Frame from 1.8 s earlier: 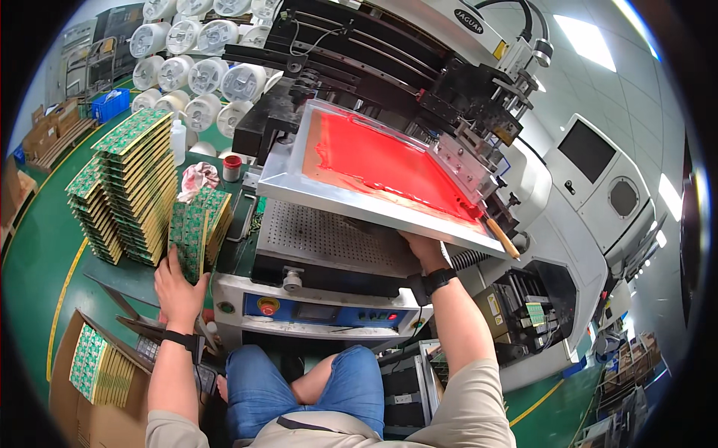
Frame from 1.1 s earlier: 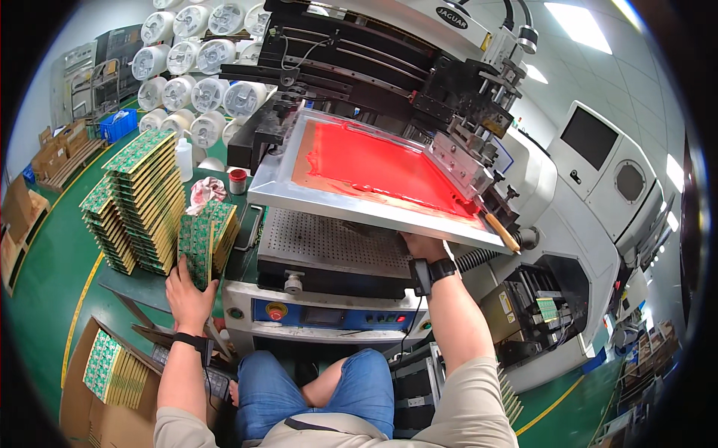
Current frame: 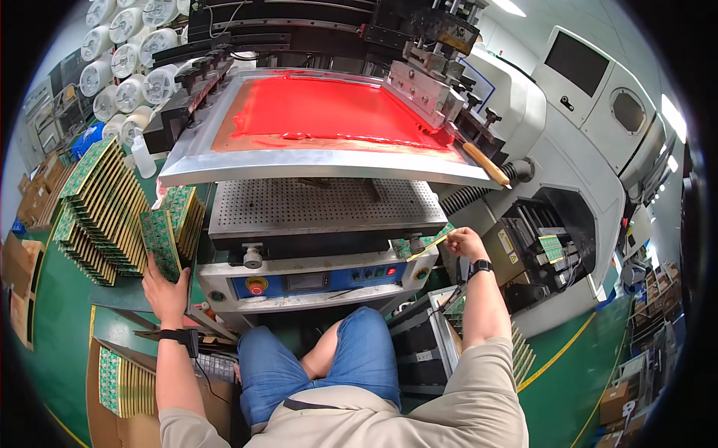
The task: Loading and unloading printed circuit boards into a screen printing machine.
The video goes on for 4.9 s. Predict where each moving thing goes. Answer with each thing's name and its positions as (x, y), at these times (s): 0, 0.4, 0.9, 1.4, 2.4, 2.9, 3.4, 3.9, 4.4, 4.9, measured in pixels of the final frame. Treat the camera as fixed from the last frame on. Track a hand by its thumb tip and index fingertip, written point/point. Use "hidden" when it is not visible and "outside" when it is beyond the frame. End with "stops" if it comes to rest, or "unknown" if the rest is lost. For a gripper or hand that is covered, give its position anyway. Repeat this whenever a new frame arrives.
green printed circuit board: (160, 243) (160, 241) (156, 243) (160, 222) hidden hidden hidden hidden hidden hidden
left hand: (181, 271)/(149, 251) (181, 269)/(149, 250) (180, 268)/(147, 250) (171, 262)/(143, 227) (298, 155)/(299, 119) (295, 143)/(298, 111) (288, 158)/(291, 125) (272, 169)/(274, 139) (275, 164)/(277, 138) (274, 171)/(275, 147)
right hand: (452, 232)/(452, 236) (441, 244)/(441, 243) (461, 193)/(463, 190) (377, 178)/(379, 174) (379, 180)/(382, 171) stops

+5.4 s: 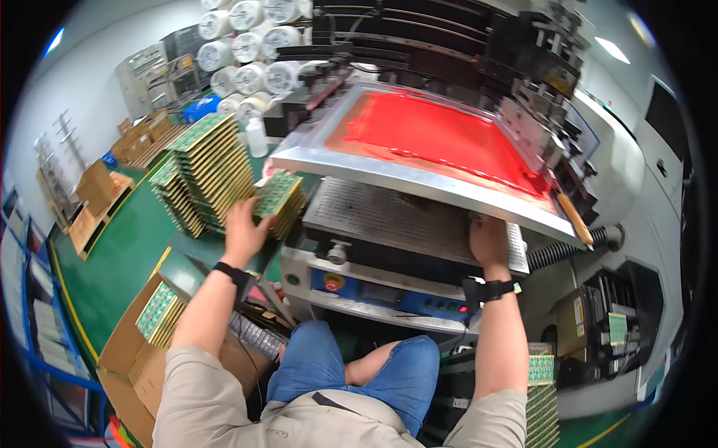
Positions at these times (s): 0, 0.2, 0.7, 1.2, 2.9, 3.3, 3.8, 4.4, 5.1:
green printed circuit board: (275, 193) (275, 193) (271, 194) (242, 207) (249, 220) (237, 218) (241, 216) stops
left hand: (271, 214)/(258, 201) (276, 220)/(256, 205) (277, 217)/(258, 202) (255, 240)/(227, 219) (268, 241)/(228, 216) stops
right hand: (475, 219)/(479, 211) (476, 219)/(479, 212) (477, 217)/(477, 209) (486, 225)/(491, 215) (477, 332)/(484, 327) (442, 332)/(436, 330) stops

